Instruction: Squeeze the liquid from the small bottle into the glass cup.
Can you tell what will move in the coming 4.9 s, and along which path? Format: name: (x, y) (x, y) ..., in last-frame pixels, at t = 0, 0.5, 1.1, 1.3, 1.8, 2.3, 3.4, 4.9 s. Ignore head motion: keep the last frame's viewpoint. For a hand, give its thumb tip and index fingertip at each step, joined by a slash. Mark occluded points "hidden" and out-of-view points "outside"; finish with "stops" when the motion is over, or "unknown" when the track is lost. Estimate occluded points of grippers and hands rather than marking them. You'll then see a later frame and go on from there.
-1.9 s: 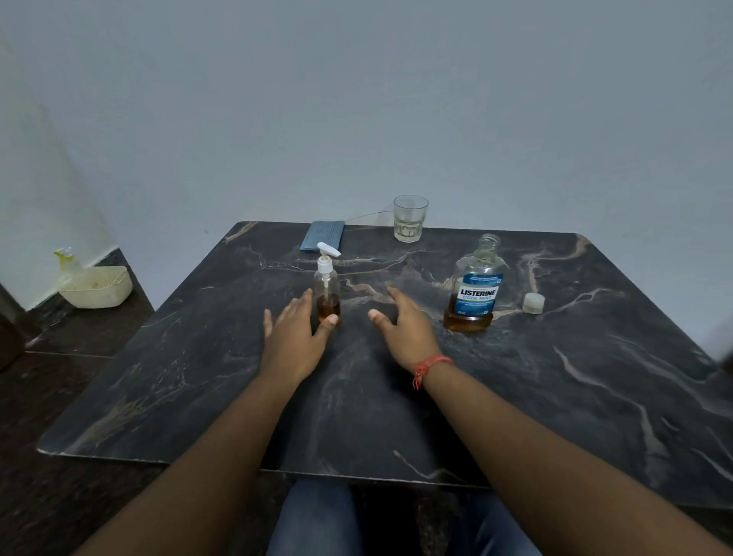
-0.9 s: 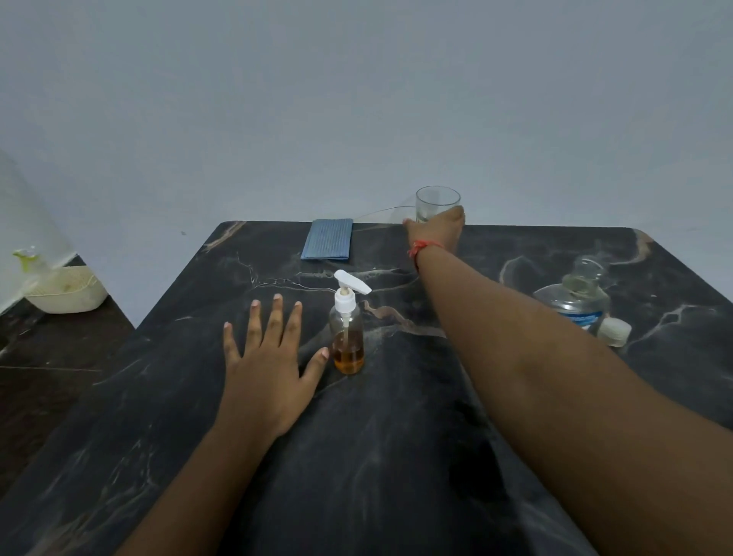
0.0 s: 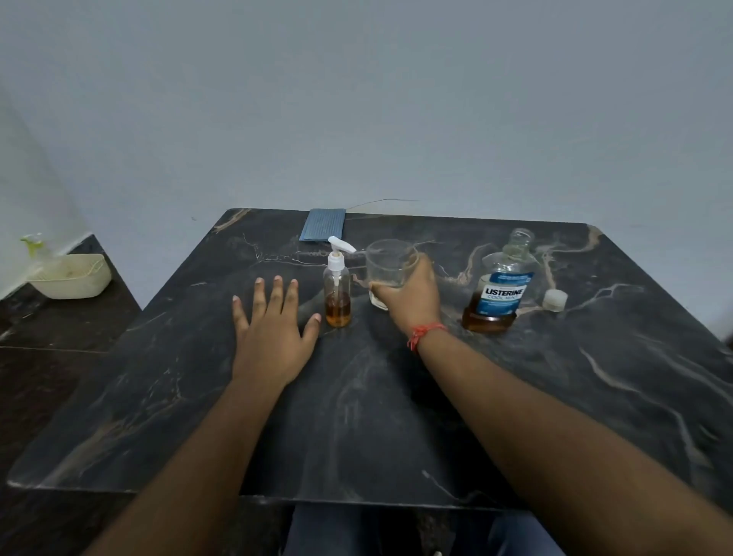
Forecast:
small clear pump bottle: (337, 293) (337, 293) (341, 294) (342, 296) (366, 285) (377, 293) (383, 296) (365, 289)
clear glass cup: (389, 273) (415, 299) (417, 298) (416, 298) (419, 298) (421, 299) stops
left hand: (314, 311)/(290, 277) (325, 318)/(295, 273) (353, 283)/(350, 230) (356, 288)/(341, 230) (374, 286)/(397, 232) (383, 297)/(405, 256) (381, 303)/(400, 259) (382, 282)/(365, 231)
right hand: (369, 283)/(401, 258) (394, 312)/(428, 281) (398, 317)/(426, 284) (399, 318)/(427, 284) (398, 317)/(425, 283) (399, 319)/(425, 285) (399, 314)/(428, 277) (397, 318)/(435, 283)

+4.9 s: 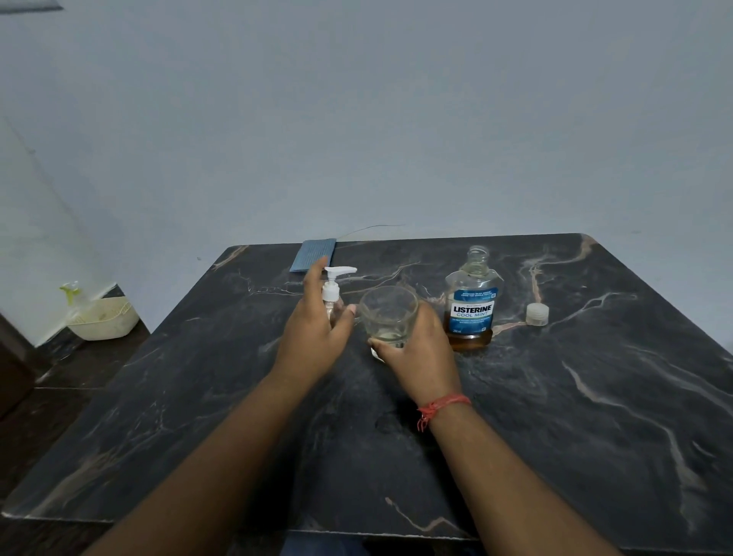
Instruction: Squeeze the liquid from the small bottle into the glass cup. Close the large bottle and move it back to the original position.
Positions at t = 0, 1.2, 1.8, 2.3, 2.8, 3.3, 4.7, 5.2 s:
small clear pump bottle: (333, 314) (315, 326) (313, 327) (324, 294) (352, 240) (356, 226) stops
clear glass cup: (388, 320) (379, 323) (378, 322) (379, 285) (389, 236) (386, 224) (394, 230) (394, 230)
left hand: (349, 307)/(327, 259) (324, 350)/(316, 324) (333, 349)/(306, 312) (338, 313)/(329, 297) (359, 257)/(351, 249) (359, 242)/(352, 235) (420, 325)/(411, 303) (465, 339)/(440, 297)
right hand: (368, 341)/(406, 304) (366, 346)/(395, 313) (356, 344)/(394, 314) (366, 300)/(393, 283) (381, 251)/(402, 240) (379, 240)/(404, 225) (450, 360)/(456, 345) (540, 314)/(536, 292)

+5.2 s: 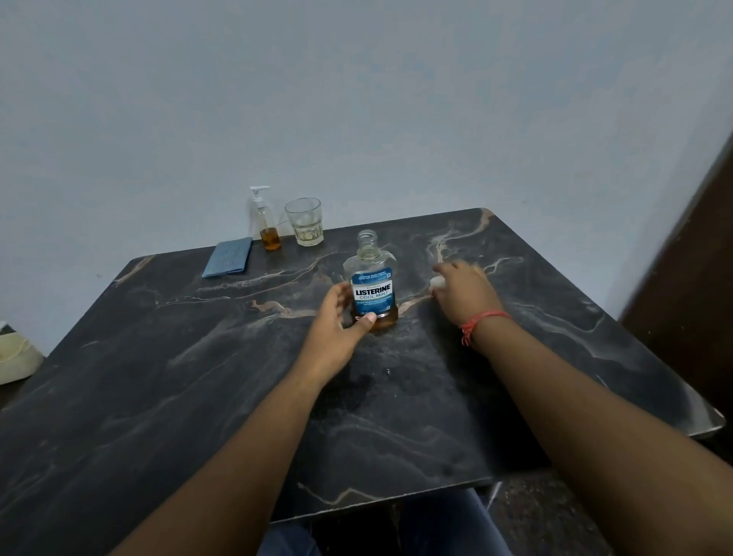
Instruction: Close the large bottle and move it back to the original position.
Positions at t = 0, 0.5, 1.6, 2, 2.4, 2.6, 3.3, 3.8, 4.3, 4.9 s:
large Listerine bottle: (372, 290) (367, 294) (366, 295) (366, 296) (367, 296) (367, 295) (361, 295) (356, 254) (351, 204) (352, 202)
white bottle cap: (439, 284) (402, 225) (357, 247) (355, 248) (354, 245) (356, 248) (356, 249) (352, 213) (347, 170) (348, 168)
left hand: (371, 320)/(346, 283) (361, 316)/(354, 283) (358, 316)/(353, 283) (357, 315)/(353, 285) (358, 315)/(354, 286) (357, 315)/(354, 286) (332, 312)/(321, 281) (296, 310)/(278, 288) (294, 282)/(279, 268) (294, 282)/(278, 267)
right hand: (439, 286)/(435, 266) (400, 229)/(400, 210) (363, 244)/(344, 229) (365, 242)/(354, 237) (341, 255)/(359, 236) (352, 249)/(348, 234) (354, 312)/(370, 280) (358, 271)/(361, 249) (353, 218)/(355, 205) (356, 216)/(356, 201)

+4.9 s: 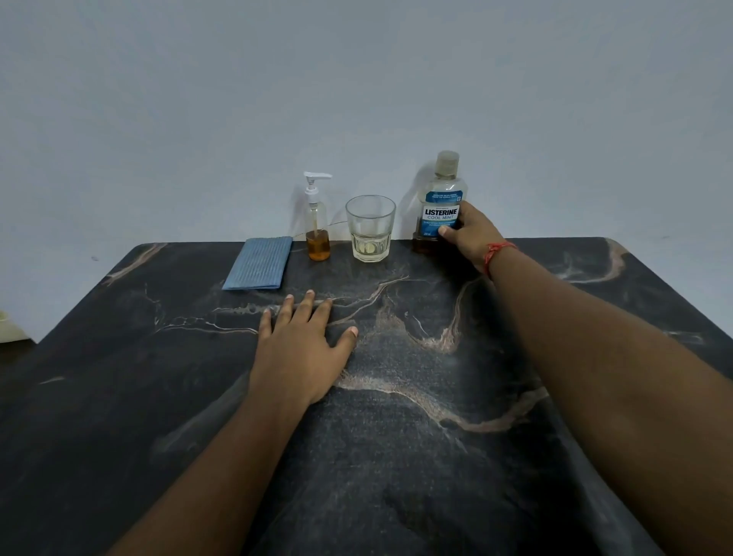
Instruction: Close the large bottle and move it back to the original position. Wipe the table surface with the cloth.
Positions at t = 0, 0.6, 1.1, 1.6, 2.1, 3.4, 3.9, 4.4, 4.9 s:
folded blue cloth: (260, 263) (260, 263) (260, 263) (263, 309) (285, 411) outside (447, 543) (546, 514) (528, 525)
left hand: (352, 323)/(328, 292) (334, 332)/(305, 296) (235, 363)/(214, 327) (228, 364)/(208, 330) (213, 413)/(207, 375) (253, 520)/(231, 452) (338, 509)/(314, 440) (349, 506)/(328, 436) (361, 510)/(334, 436)
right hand: (439, 229)/(440, 207) (420, 289)/(423, 268) (261, 288)/(264, 265) (286, 333)/(273, 320) (248, 454)/(273, 356) outside outside outside/(515, 501) outside/(516, 530)

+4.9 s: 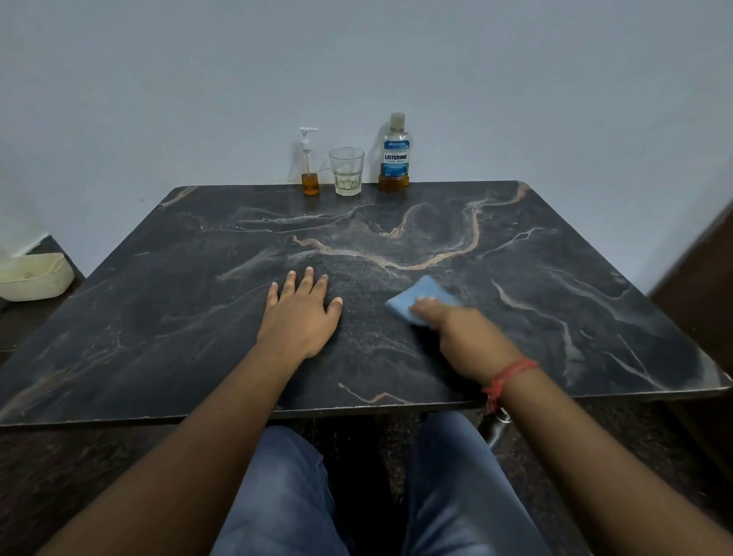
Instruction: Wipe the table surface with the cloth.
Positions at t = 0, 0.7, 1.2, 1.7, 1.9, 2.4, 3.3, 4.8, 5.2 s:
folded blue cloth: (426, 303) (496, 301) (466, 314) (455, 325) (498, 308) (449, 321) (502, 337) (524, 326) (544, 303)
left hand: (336, 295)/(322, 271) (382, 298)/(368, 271) (400, 297)/(386, 271) (359, 309)/(349, 290) (347, 310)/(335, 293) (316, 310)/(309, 298) (320, 312)/(310, 299) (411, 307)/(394, 275) (410, 306)/(395, 275)
right hand: (447, 325)/(415, 294) (500, 321)/(471, 284) (481, 338)/(451, 303) (464, 354)/(428, 320) (503, 327)/(471, 289) (468, 344)/(431, 315) (497, 370)/(476, 342) (526, 343)/(505, 318) (545, 310)/(547, 279)

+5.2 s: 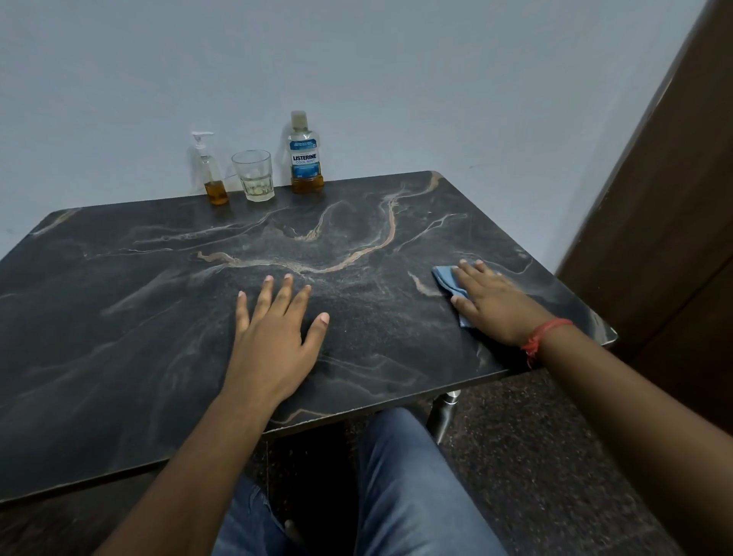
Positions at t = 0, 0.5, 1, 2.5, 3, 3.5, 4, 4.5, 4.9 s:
folded blue cloth: (456, 287) (417, 284) (438, 252) (311, 287) (322, 274) (327, 266) (292, 279) (229, 289) (314, 256)
left hand: (321, 311)/(305, 280) (321, 310)/(304, 280) (321, 310)/(304, 279) (219, 304)/(196, 278) (206, 305)/(188, 281) (204, 304)/(186, 281) (207, 304)/(188, 281) (203, 302)/(189, 278) (200, 304)/(187, 281)
right hand: (457, 294)/(457, 263) (418, 292)/(412, 265) (426, 267)/(434, 248) (307, 301)/(308, 276) (271, 295)/(266, 270) (286, 293)/(295, 267) (291, 296)/(283, 273) (234, 311)/(219, 283) (304, 267)/(303, 247)

